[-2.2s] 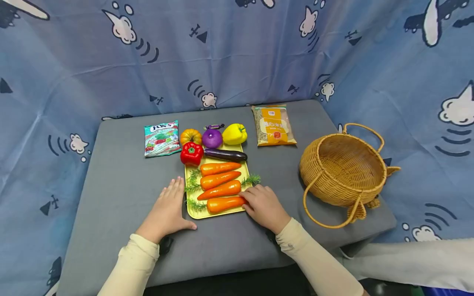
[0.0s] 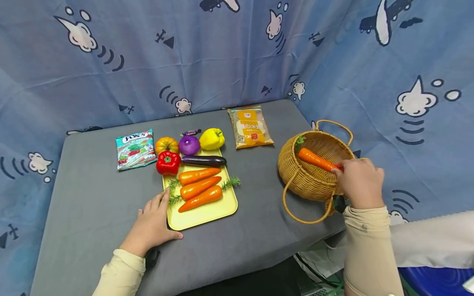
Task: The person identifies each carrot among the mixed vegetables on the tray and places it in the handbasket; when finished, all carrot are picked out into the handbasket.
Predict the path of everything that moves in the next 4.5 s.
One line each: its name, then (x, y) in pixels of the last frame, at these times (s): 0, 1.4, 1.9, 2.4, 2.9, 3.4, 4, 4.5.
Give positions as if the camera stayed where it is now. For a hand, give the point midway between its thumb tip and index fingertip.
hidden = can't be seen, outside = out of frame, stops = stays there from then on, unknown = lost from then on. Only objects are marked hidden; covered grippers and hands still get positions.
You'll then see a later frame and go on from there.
right hand: (342, 169) (312, 157) (245, 185) (218, 203) (216, 200) (214, 197) (225, 192) (230, 194)

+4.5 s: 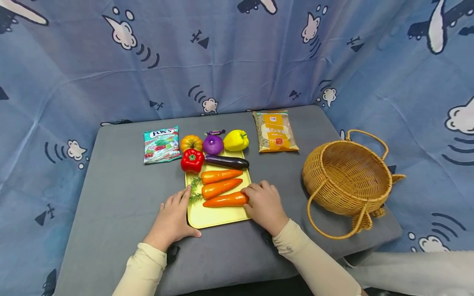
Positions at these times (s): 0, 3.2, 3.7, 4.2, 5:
orange carrot with green leaves: (229, 200) (351, 176) (347, 178) stops
right hand: (251, 198) (367, 179) (375, 164) (285, 172) (242, 187)

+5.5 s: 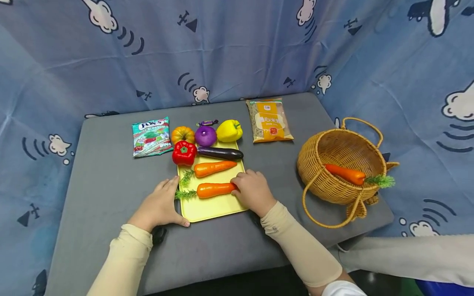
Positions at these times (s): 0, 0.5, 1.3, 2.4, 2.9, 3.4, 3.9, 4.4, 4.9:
orange carrot with green leaves: (216, 190) (226, 186) (314, 142) (353, 156) (351, 156) (349, 158) (341, 167) (333, 162) (333, 162)
right hand: (240, 188) (252, 184) (339, 152) (381, 168) (380, 172) (378, 171) (371, 173) (350, 147) (273, 158)

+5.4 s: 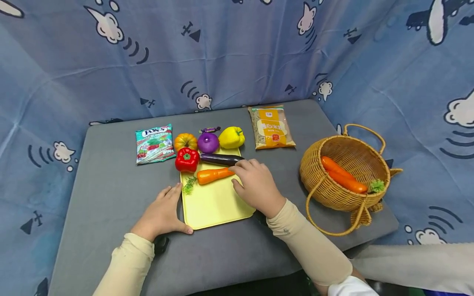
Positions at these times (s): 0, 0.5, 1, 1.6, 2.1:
orange carrot with green leaves: (216, 174) (215, 174) (220, 180) (222, 185) (222, 188)
right hand: (240, 175) (229, 177) (237, 177) (247, 185) (248, 193)

